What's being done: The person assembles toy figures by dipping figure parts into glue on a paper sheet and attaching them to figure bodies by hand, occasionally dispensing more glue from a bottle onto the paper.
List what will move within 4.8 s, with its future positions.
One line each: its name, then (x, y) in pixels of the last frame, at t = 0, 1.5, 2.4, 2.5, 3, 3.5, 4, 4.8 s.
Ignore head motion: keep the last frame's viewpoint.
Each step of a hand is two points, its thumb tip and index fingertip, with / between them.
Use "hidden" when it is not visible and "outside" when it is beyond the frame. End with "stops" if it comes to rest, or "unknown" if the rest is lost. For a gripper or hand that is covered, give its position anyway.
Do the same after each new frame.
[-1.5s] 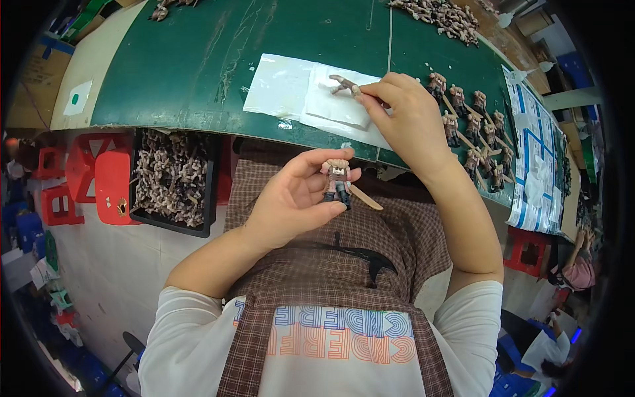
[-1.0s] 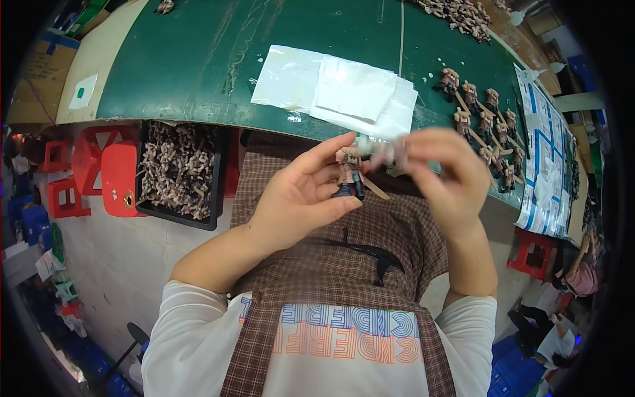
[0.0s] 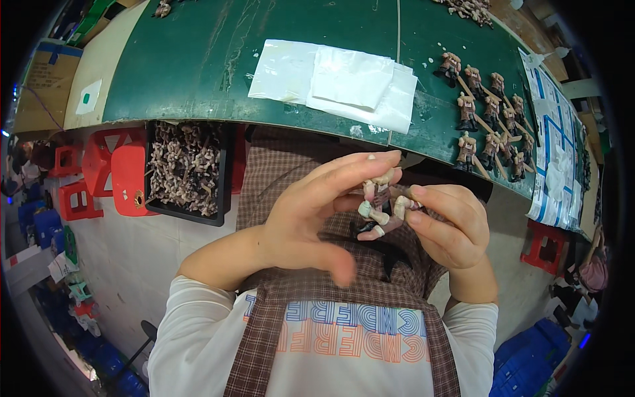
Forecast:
toy figure body with sword: (376, 194) (354, 174) (195, 159) (195, 159) hidden hidden hidden hidden
toy figure arms part: (387, 217) (353, 170) (195, 157) (195, 157) hidden hidden hidden hidden
toy figure arms part: hidden hidden hidden hidden hidden hidden (465, 26) (453, 204)
left hand: (368, 255)/(388, 158) (338, 164)/(351, 147) (190, 156)/(197, 151) (178, 158)/(179, 154) (179, 153)/(160, 142) (377, 199)/(398, 178) (378, 166)/(387, 125) (458, 192)/(464, 183)
right hand: (409, 224)/(409, 211) (363, 188)/(367, 161) (344, 205)/(334, 180) (344, 205)/(333, 183) (383, 199)/(375, 185) (463, 15)/outside (485, 33)/(477, 22) (454, 210)/(463, 199)

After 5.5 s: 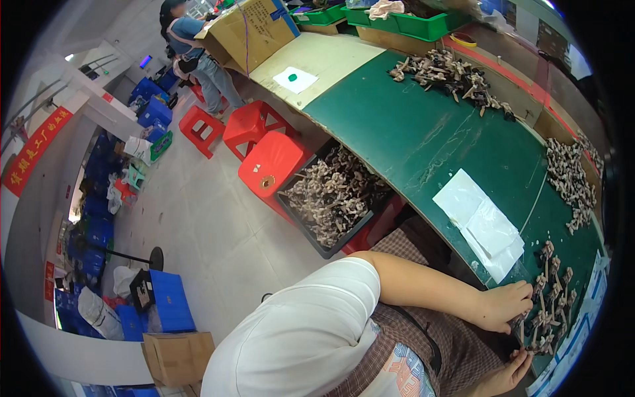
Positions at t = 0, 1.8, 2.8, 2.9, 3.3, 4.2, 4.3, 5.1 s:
toy figure body with sword: (519, 323) (453, 302) (465, 272) (465, 272) (468, 278) (469, 281) (469, 278) (459, 293)
toy figure arms part: hidden (497, 226) (503, 258) (479, 280) (465, 293) (466, 289) (466, 286) (460, 287)
left hand: (500, 332)/(527, 307) (436, 319)/(470, 291) (454, 291)/(475, 252) (454, 293)/(477, 251) (453, 303)/(480, 261) (465, 276)/(480, 262) (467, 269)/(478, 258) (456, 284)/(468, 282)
right hand: (525, 350)/(527, 346) (500, 246)/(504, 248) (506, 277)/(512, 272) (485, 295)/(493, 288) (472, 307)/(480, 300) (470, 306)/(481, 298) (470, 300)/(482, 289) (461, 304)/(473, 289)

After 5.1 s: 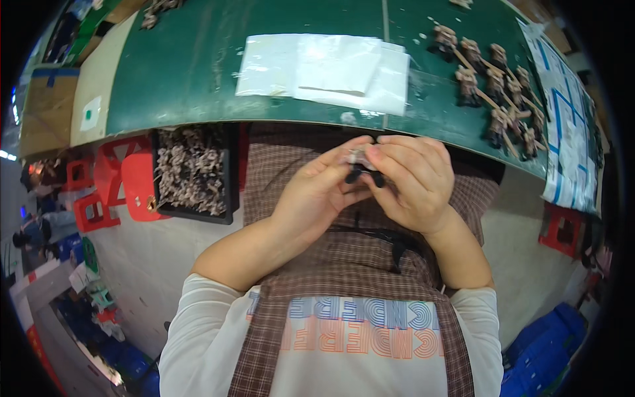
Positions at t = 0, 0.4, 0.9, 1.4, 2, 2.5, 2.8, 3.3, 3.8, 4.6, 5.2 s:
toy figure body with sword: (363, 166) (361, 182) (222, 146) hidden hidden hidden hidden hidden hidden hidden hidden
toy figure arms part: (359, 157) (355, 174) (224, 142) hidden hidden hidden hidden hidden hidden hidden hidden
toy figure body with sword: (466, 85) (466, 85) (466, 85) (466, 85) (466, 85) (466, 85) (466, 85) (468, 102) (388, 184) (328, 152) (345, 141)
toy figure arms part: hidden hidden hidden (472, 7) (479, 21) (483, 108) (472, 177) (499, 174) (398, 76) (352, 62) (387, 75)
left hand: (352, 158)/(370, 141) (349, 175)/(366, 163) (208, 144)/(217, 132) (199, 140)/(183, 130) (404, 160)/(409, 114) (437, 189)/(443, 179) (431, 144)/(443, 105) (456, 120)/(464, 82) (382, 216)/(398, 156) (331, 184)/(331, 117) (347, 176)/(348, 111)
right hand: (378, 175)/(373, 152) (366, 186)/(362, 167) (350, 198)/(342, 172) (479, 24)/(471, 8) (489, 39)/(485, 14) (445, 192)/(445, 178) (472, 194)/(480, 180) (491, 189)/(494, 181) (423, 97)/(423, 85) (377, 75)/(381, 73) (409, 95)/(408, 81)

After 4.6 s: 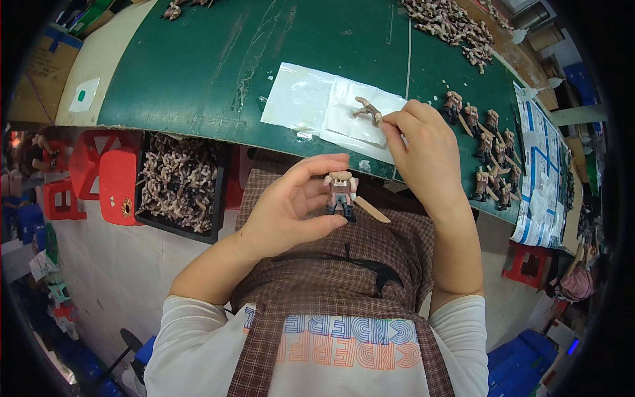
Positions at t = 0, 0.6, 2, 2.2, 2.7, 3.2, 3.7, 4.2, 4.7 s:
toy figure body with sword: (341, 194) (360, 187) (391, 226) (381, 214) (369, 186) (368, 202) (357, 201) (369, 214) (375, 220)
toy figure arms part: (368, 110) (401, 130) (381, 240) (376, 230) (369, 178) (361, 193) (349, 191) (372, 211) (372, 209)
left hand: (339, 223)/(345, 160) (358, 218)/(361, 157) (371, 249)/(385, 188) (361, 226)/(371, 178) (353, 177)/(365, 160) (358, 189)/(371, 183) (345, 185)/(360, 192) (354, 198)/(372, 190) (366, 204)/(377, 210)
right hand: (389, 126)/(392, 125) (415, 150)/(418, 139) (403, 251)/(406, 236) (401, 248)/(402, 230) (392, 201)/(388, 186) (374, 209)/(377, 190) (361, 205)/(363, 183) (372, 223)/(393, 189) (378, 227)/(387, 211)

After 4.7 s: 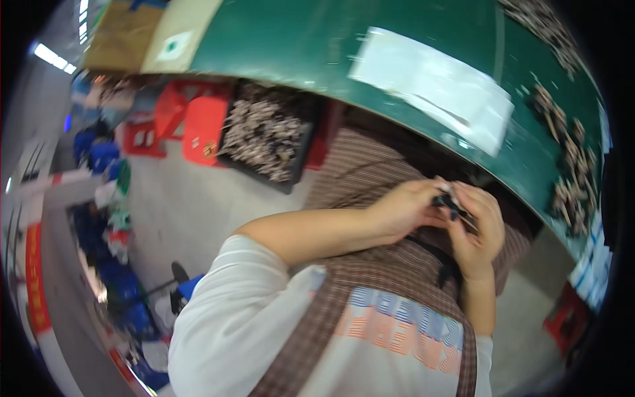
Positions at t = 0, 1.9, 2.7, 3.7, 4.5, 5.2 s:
toy figure body with sword: (542, 101) (542, 101) (542, 101) (544, 102) (424, 202) (417, 194)
toy figure arms part: hidden hidden (564, 167) (518, 214) (485, 115) (452, 81)
left hand: (440, 184)/(450, 193) (355, 134)/(348, 107) (477, 210)/(498, 165) (533, 118)/(542, 91) (405, 230)/(444, 181) (398, 225)/(436, 176)
right hand: (448, 211)/(460, 194) (555, 121)/(557, 110) (548, 167)/(558, 143) (517, 230)/(525, 218) (499, 144)/(504, 133) (471, 100)/(476, 99)

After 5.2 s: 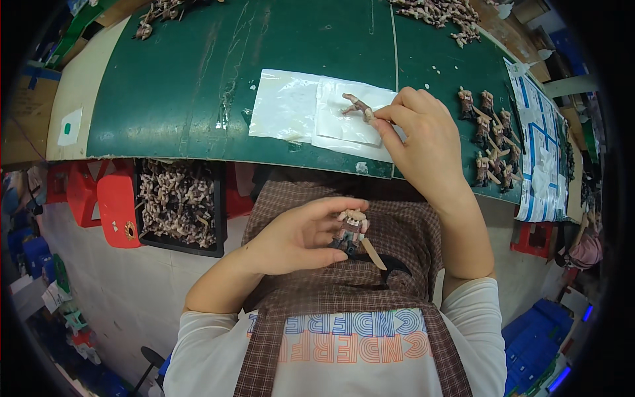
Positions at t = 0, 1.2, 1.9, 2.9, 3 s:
toy figure body with sword: (350, 230) (355, 198) (375, 204) stops
toy figure arms part: (358, 107) (402, 131) (382, 224) (374, 203) (373, 202)
left hand: (342, 261)/(362, 205) (361, 234)/(355, 162) (375, 249)/(378, 173) (364, 196)/(369, 167) (363, 195)/(369, 169)
right hand: (381, 121)/(385, 118) (411, 156)/(413, 144) (402, 229)/(407, 220) (387, 222)/(393, 204) (384, 221)/(390, 201)

